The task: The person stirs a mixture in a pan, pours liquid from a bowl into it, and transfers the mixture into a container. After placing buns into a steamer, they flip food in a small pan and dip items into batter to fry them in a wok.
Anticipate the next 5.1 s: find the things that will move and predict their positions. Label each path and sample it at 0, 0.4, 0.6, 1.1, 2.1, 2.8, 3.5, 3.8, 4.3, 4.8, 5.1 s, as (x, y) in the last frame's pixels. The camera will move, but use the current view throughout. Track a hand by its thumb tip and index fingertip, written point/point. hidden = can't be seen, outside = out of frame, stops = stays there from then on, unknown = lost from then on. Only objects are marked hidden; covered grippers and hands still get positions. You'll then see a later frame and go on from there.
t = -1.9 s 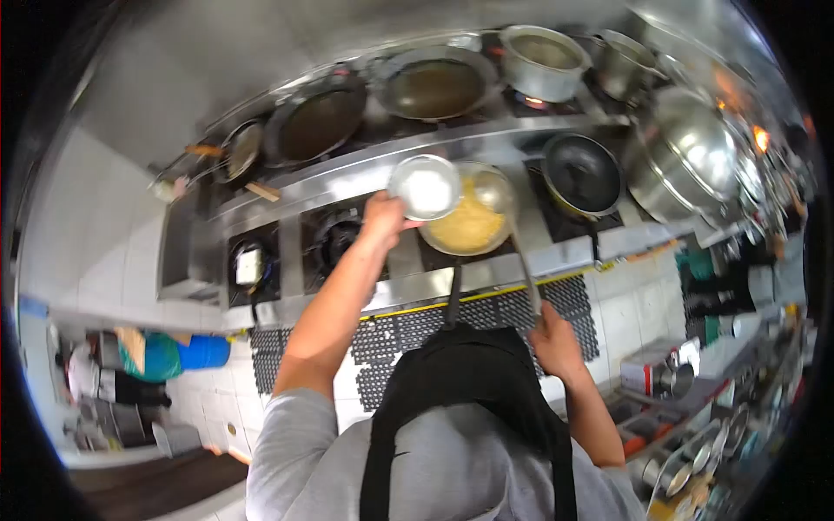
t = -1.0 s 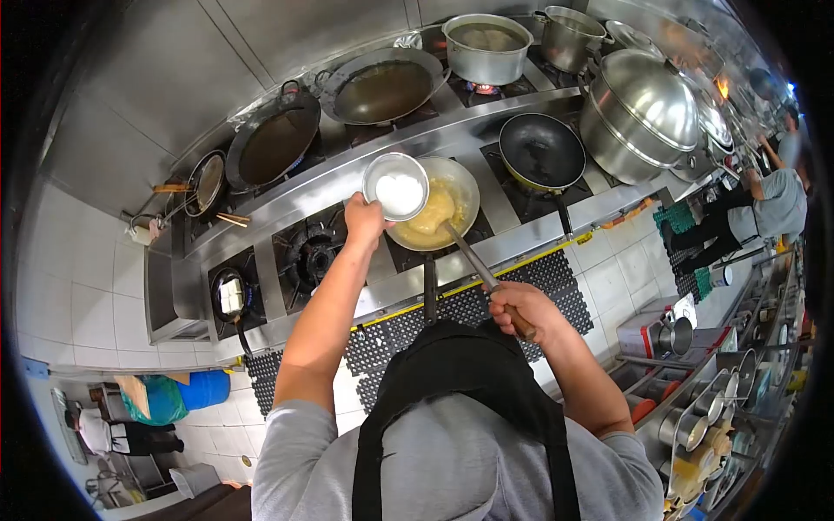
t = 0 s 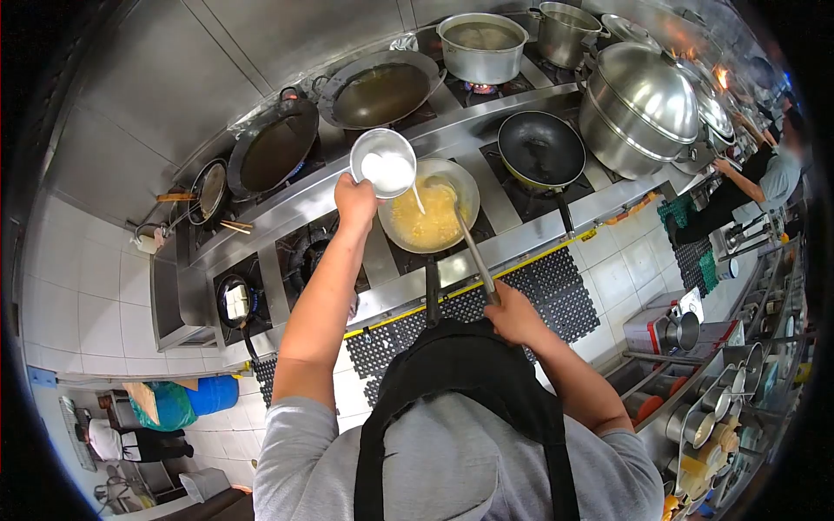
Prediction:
shallow steel bowl of white slurry: (383, 163) (351, 176) (338, 188) (303, 248) (286, 288) (300, 284) (296, 293) (296, 295) (299, 298) (290, 305) (315, 310)
long steel ladle with wooden handle: (473, 250) (463, 250) (460, 243) (431, 266) (441, 245) (460, 258) (406, 266) (424, 249) (404, 279) (390, 279) (405, 275)
left hand: (367, 179)/(368, 179) (343, 196)/(345, 193) (332, 210)/(338, 206) (303, 273)/(306, 273) (293, 310)/(294, 305) (304, 306)/(306, 300) (307, 313)/(309, 308) (308, 314)/(311, 309) (310, 316)/(311, 315) (299, 321)/(300, 320) (320, 325)/(326, 318)
right hand: (492, 305)/(495, 284) (492, 293)/(489, 290) (493, 300)/(494, 297) (469, 316)/(468, 308) (482, 300)/(490, 268) (531, 315)/(519, 282) (462, 298)/(455, 288) (473, 305)/(470, 287) (451, 318)/(448, 310) (437, 324)/(439, 306) (451, 334)/(456, 307)

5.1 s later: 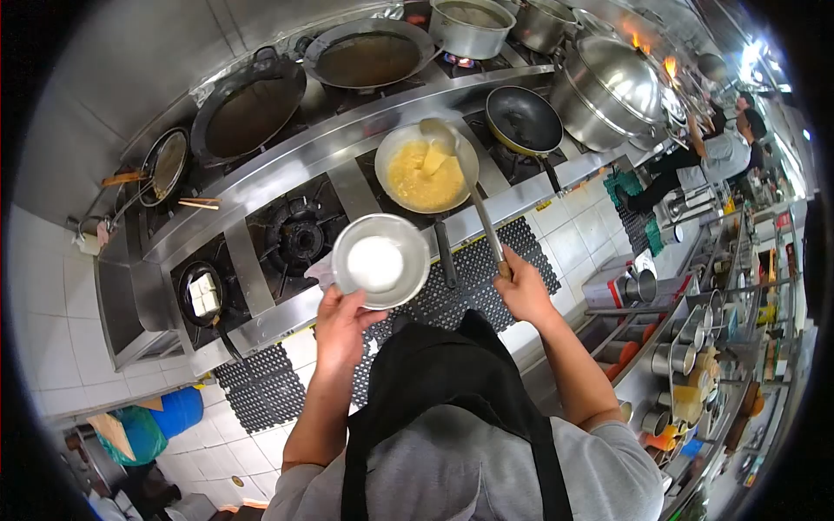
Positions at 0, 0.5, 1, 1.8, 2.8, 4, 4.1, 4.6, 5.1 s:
shallow steel bowl of white slurry: (380, 262) (632, 297) (644, 379) (650, 385) stops
long steel ladle with wooden handle: (482, 212) (546, 257) (560, 261) (560, 261) (482, 209) (526, 196) (524, 195) (508, 196) (503, 179)
small steel cup of pale yellow liquid: hidden (622, 415) (622, 415) (628, 407) (420, 143) (429, 138) (428, 138) (411, 132) (413, 115)
left hand: (358, 290)/(361, 282) (610, 298)/(609, 293) (639, 373)/(637, 369) (630, 402)/(630, 390) (421, 182)/(399, 164) (430, 168)/(417, 150) (430, 168)/(416, 151) (419, 160)/(397, 149) (421, 145)/(395, 138)
right hand: (501, 279)/(499, 254) (522, 305)/(523, 293) (602, 420)/(594, 420) (624, 420)/(620, 421) (507, 262)/(510, 244) (547, 222)/(530, 227) (546, 223)/(529, 229) (529, 223)/(515, 227) (508, 202)/(499, 205)

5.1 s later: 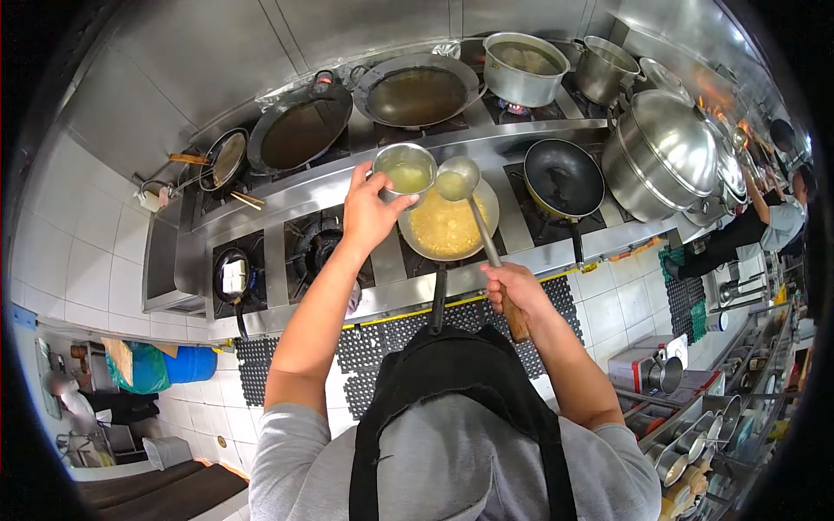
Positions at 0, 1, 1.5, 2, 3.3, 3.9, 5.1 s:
long steel ladle with wooden handle: (489, 245) (476, 251) (480, 261) (476, 257) (553, 339) (553, 339) (450, 281)
small steel cup of pale yellow liquid: (405, 171) (390, 172) (379, 175) (385, 188) (628, 515) (621, 511) hidden
left hand: (410, 199)/(387, 190) (399, 202)/(374, 192) (389, 203)/(366, 195) (395, 219)/(369, 212) (638, 461)/(664, 448) (601, 300)/(591, 282) (447, 297)/(441, 313)
right hand: (489, 270)/(482, 270) (479, 275)/(472, 275) (485, 291)/(481, 290) (488, 305)/(493, 285) outside (608, 519)/(604, 518) (477, 337)/(486, 328)

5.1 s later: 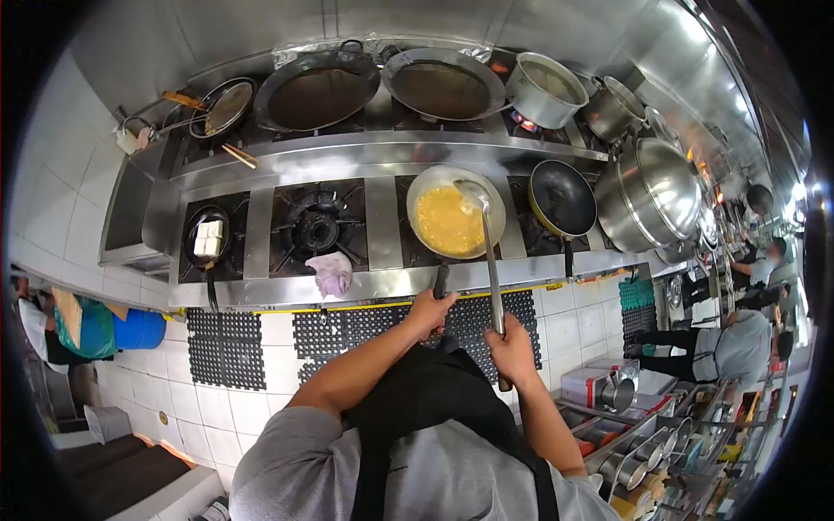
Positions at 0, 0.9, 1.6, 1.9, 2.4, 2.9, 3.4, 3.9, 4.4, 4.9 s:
silver frying pan with black handle: (456, 212) (455, 210) (455, 210) (455, 210) (460, 219) (467, 215) (460, 212) (462, 212) (468, 210) (473, 219)
long steel ladle with wooden handle: (493, 274) (503, 270) (478, 284) (479, 281) (523, 272) (533, 268) (518, 268) (518, 265) (524, 265) (540, 262)
left hand: (454, 291)/(446, 307) (409, 302)/(424, 309) (405, 297)/(414, 297) (403, 300)/(416, 299) (471, 305)/(463, 317) (470, 308)/(461, 322) (465, 294)/(458, 306) (368, 380)/(357, 389) (445, 280)/(455, 297) (469, 300)/(459, 311)
right hand: (491, 332)/(498, 325) (517, 314)/(518, 301) (520, 315)/(517, 301) (523, 314)/(519, 302) (533, 321)/(532, 305) (529, 320)/(529, 308) (520, 318)/(519, 307) (520, 323)/(520, 312) (521, 316)/(522, 303) (531, 319)/(533, 302)

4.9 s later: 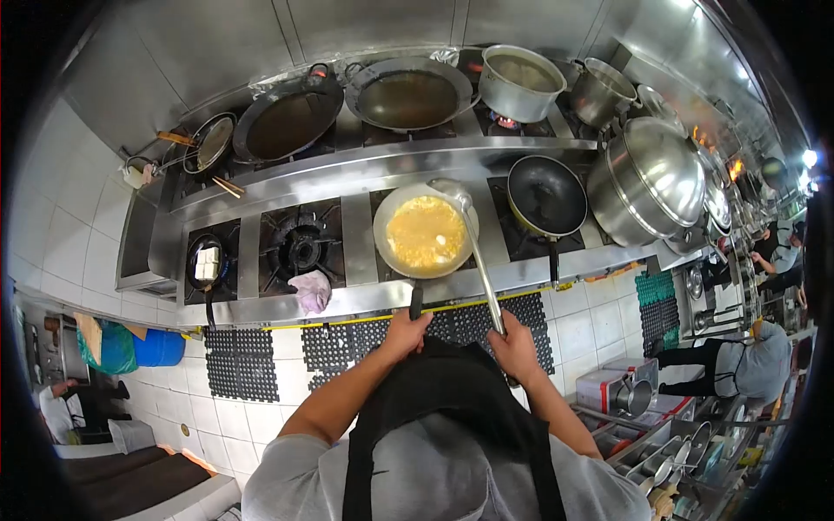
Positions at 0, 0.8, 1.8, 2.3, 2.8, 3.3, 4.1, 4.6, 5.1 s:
long steel ladle with wooden handle: (483, 274) (463, 257) (472, 259) (452, 263) (486, 255) (459, 284) (475, 261) (463, 264) (479, 260)
left hand: (433, 313)/(424, 325) (428, 298)/(420, 313) (392, 298)/(407, 313) (415, 304)/(417, 313) (403, 299)/(411, 309) (421, 299)/(424, 307) (386, 315)/(400, 318) (388, 308)/(403, 307) (425, 298)/(421, 311)
right hand: (494, 333)/(498, 314) (478, 299)/(481, 295) (490, 312)/(495, 295) (474, 306)/(475, 295) (525, 306)/(522, 282) (469, 308)/(461, 312) (487, 301)/(486, 291) (499, 304)/(499, 284) (504, 306)/(503, 294)

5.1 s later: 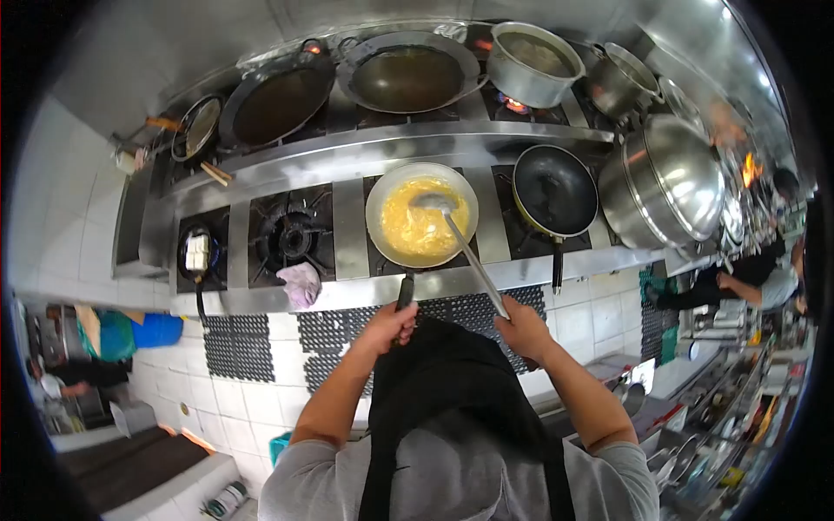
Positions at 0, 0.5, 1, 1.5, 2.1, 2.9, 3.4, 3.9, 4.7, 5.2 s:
silver frying pan with black handle: (422, 215) (432, 243) (496, 423) outside outside outside outside outside outside outside
long steel ladle with wooden handle: (476, 264) (422, 331) (449, 486) outside outside outside outside outside outside outside
left hand: (416, 302)/(411, 315) (373, 327)/(362, 328) (379, 428)/(367, 415) (389, 520)/(382, 509) outside outside outside outside outside outside
right hand: (499, 317)/(500, 304) (412, 373)/(412, 377) (375, 509)/(384, 513) outside outside outside outside outside outside outside

